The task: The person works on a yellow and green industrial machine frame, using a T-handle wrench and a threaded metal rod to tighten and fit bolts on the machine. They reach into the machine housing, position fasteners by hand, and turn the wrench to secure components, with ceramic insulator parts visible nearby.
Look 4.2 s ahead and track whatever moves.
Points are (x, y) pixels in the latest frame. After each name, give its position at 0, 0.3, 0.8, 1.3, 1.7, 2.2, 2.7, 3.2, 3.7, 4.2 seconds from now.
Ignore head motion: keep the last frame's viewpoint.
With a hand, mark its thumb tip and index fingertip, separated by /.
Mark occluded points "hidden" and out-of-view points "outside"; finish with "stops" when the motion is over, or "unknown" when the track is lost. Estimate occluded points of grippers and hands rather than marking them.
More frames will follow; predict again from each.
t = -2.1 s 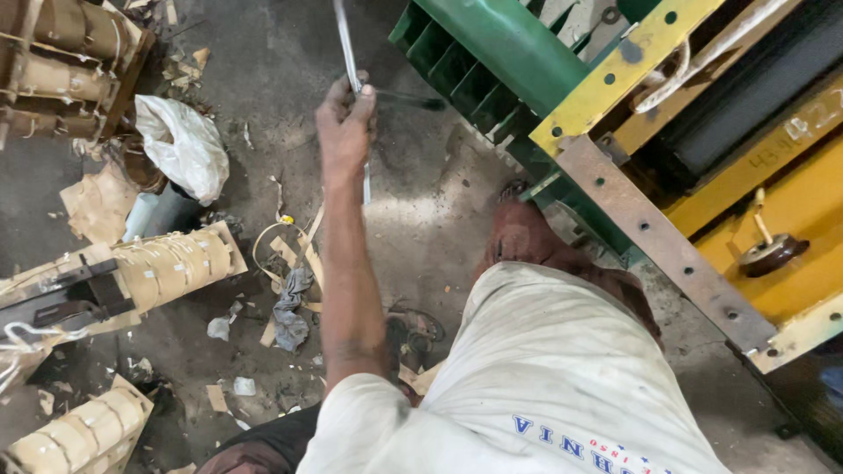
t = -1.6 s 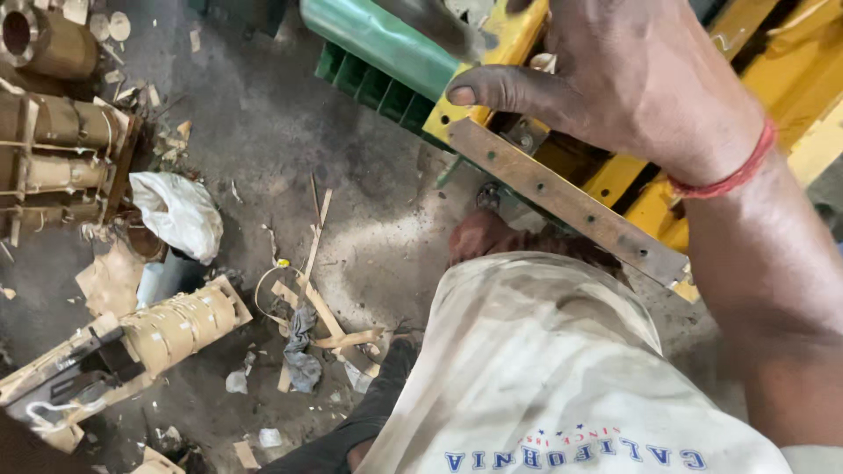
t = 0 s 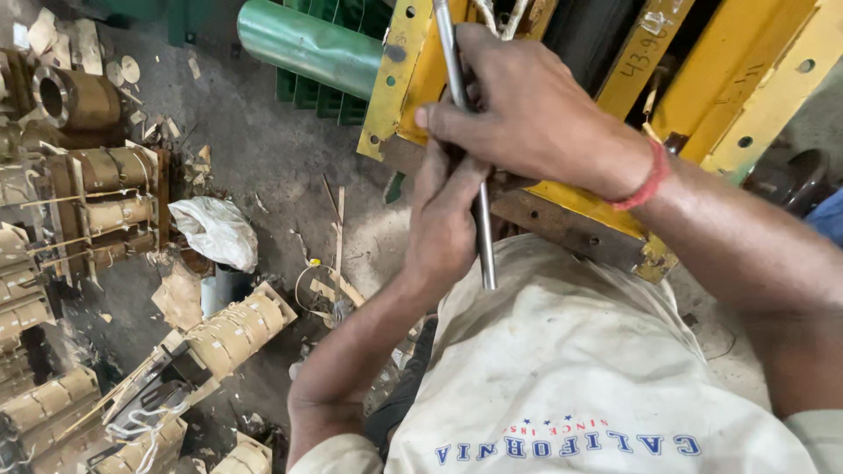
steel T-handle socket wrench: (466, 125) (439, 90) (455, 123) (423, 132) (239, 210) (241, 325) (271, 302) (261, 309) (251, 311) (249, 315)
left hand: (470, 151)/(465, 106) (460, 154)/(456, 111) (466, 124)/(461, 103) (484, 114)/(445, 123) (206, 203)/(265, 165) (199, 337)/(231, 309) (257, 288)/(291, 275) (247, 287)/(280, 276) (238, 287)/(272, 279) (237, 293)/(270, 282)
right hand: (438, 108)/(466, 77) (421, 166)/(415, 154) (434, 187)/(415, 174) (647, 11)/(654, 17) (514, 128)/(519, 128) (499, 137)/(486, 137) (503, 97)/(509, 97) (486, 111)/(486, 105) (485, 109)/(497, 103) (478, 124)/(473, 110)

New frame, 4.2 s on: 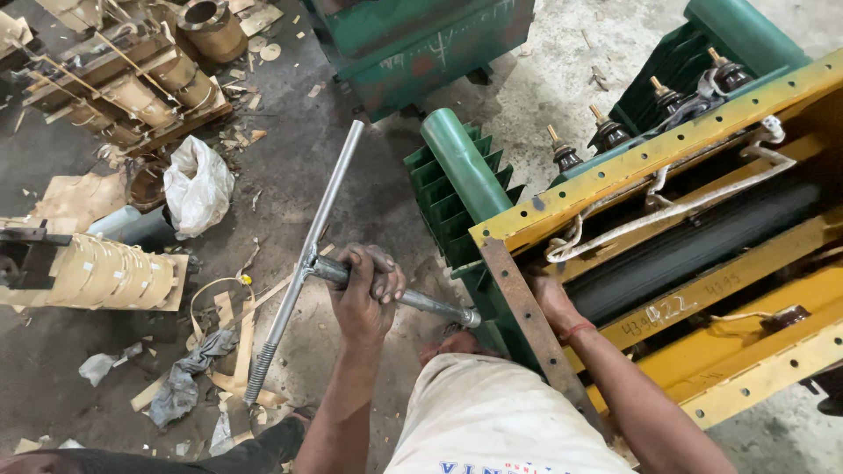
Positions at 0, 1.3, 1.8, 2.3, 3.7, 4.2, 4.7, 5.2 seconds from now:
steel T-handle socket wrench: (345, 275) (336, 292) (337, 295) (338, 284) (551, 238) (563, 267) (554, 277) (545, 281)
small dark metal bracket with bolt: hidden (539, 288) (549, 284) (544, 284) (595, 296) hidden hidden hidden
left hand: (357, 256)/(379, 268) (325, 275)/(360, 294) (325, 275)/(355, 294) (328, 265)/(359, 285) (584, 251)/(594, 261) (580, 289)/(561, 285) (580, 300)/(557, 295) (560, 310)/(556, 303)

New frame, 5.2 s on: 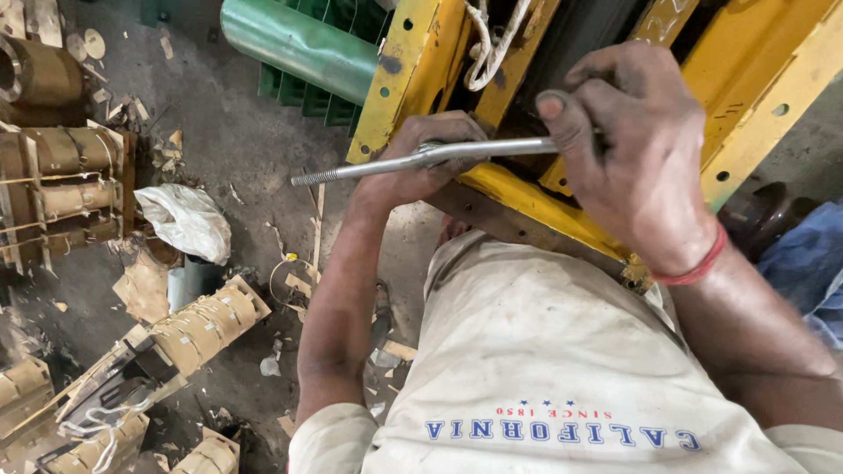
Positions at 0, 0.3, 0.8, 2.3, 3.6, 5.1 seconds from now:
steel T-handle socket wrench: (435, 154) (452, 163) (459, 144) (481, 155) (299, 97) (336, 104)
left hand: (487, 158)/(482, 147) (493, 165)/(489, 143) (485, 151)/(476, 139) (529, 119)/(517, 103) (299, 67)/(306, 64) (505, 111)/(496, 121)
right hand: (534, 110)/(554, 102) (487, 159)/(525, 165) (355, 78)/(334, 54) (387, 235)/(381, 209) (611, 110)/(605, 111) (486, 148)/(482, 148)

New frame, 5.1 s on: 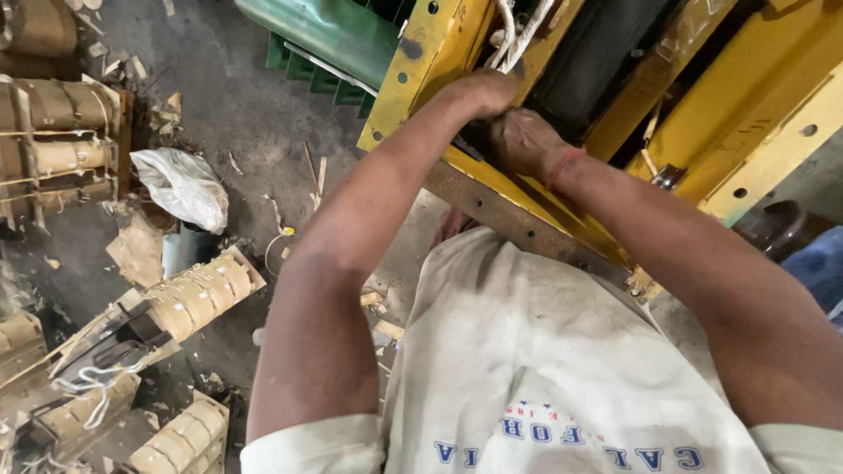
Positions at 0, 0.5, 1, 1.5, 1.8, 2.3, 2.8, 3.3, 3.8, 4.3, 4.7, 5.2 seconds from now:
small dark metal bracket with bolt: (479, 137) (465, 145) (473, 144) (479, 147) (483, 144) (484, 147) (479, 157) (475, 162) (482, 161) (482, 162) (484, 168) (484, 153)
left hand: (517, 93)/(507, 103) (535, 75)/(521, 98) (548, 79)/(538, 74) (538, 75)/(503, 93) (549, 77)/(516, 98) (547, 76)/(513, 88) (545, 80)/(523, 95) (536, 87)/(515, 106) (543, 84)/(520, 101) (539, 83)/(524, 95) (537, 119)/(506, 145) (390, 79)/(383, 77)
right hand: (493, 133)/(489, 131) (477, 143)/(468, 132) (488, 144)/(485, 143) (485, 148)/(483, 141) (482, 147)/(479, 137) (482, 150)/(473, 139) (498, 185)/(498, 175) (481, 190)/(475, 166) (482, 178)/(471, 166) (490, 180)/(480, 175) (499, 197)/(485, 185) (494, 196)/(482, 180)

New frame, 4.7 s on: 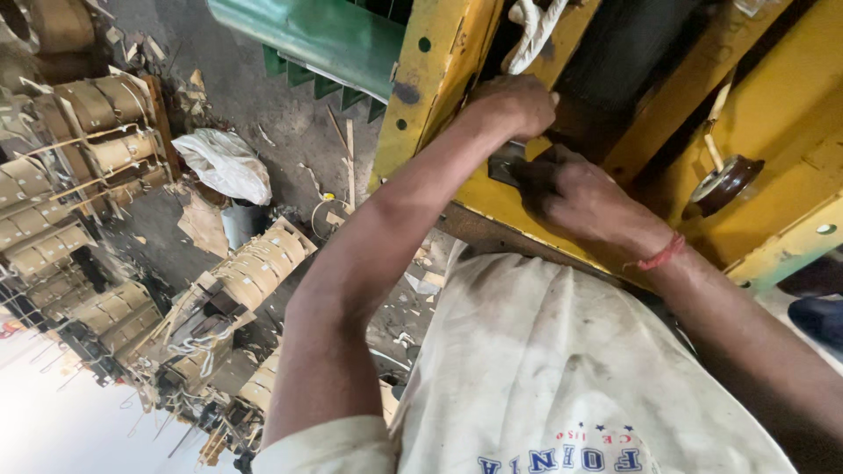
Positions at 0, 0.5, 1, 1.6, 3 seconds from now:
small dark metal bracket with bolt: (511, 161) (510, 143) (504, 143) (495, 136) (499, 134)
left hand: (572, 87)/(536, 120) (386, 111)/(381, 101) (407, 117)/(402, 109) (401, 120)/(399, 130) (401, 112)/(399, 110)
right hand: (529, 194)/(514, 178) (524, 194)/(510, 172) (515, 184)/(506, 157) (480, 180)/(476, 155) (485, 181)/(483, 160)

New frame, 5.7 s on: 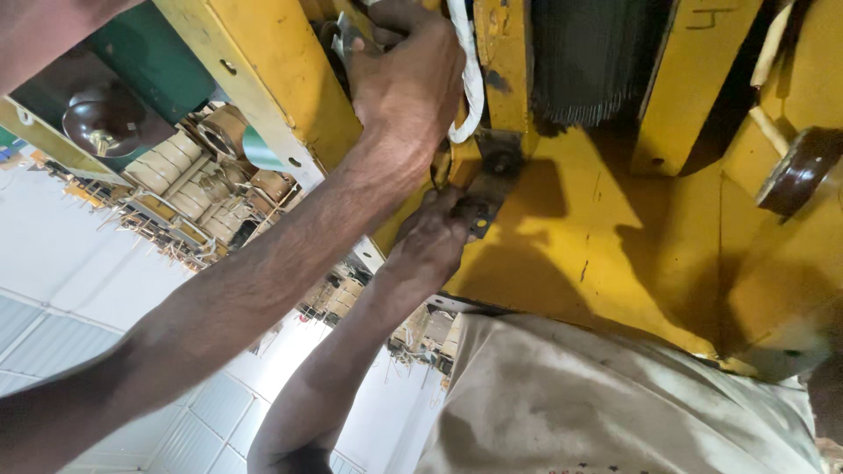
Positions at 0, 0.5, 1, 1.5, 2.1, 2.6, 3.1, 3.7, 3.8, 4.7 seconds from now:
small dark metal bracket with bolt: (490, 182) (491, 176) (492, 175) (495, 172) (499, 168) (500, 165) (528, 117) (522, 101) (522, 102) (510, 120)
left hand: (465, 233)/(472, 212) (461, 233)/(470, 211) (471, 228)/(469, 210) (466, 227)/(469, 207) (469, 225)/(471, 214) (473, 218)/(475, 211) (518, 161)/(524, 160) (508, 170)/(515, 163) (505, 173)/(511, 166) (503, 165)/(512, 157)
right hand: (778, 283)/(821, 246) (795, 270)/(836, 235) (799, 266)/(835, 234) (797, 279)/(828, 248) (819, 266)/(840, 238) (805, 245)/(824, 216) (533, 123)/(549, 89) (540, 100)/(551, 78) (543, 100)/(553, 75) outside

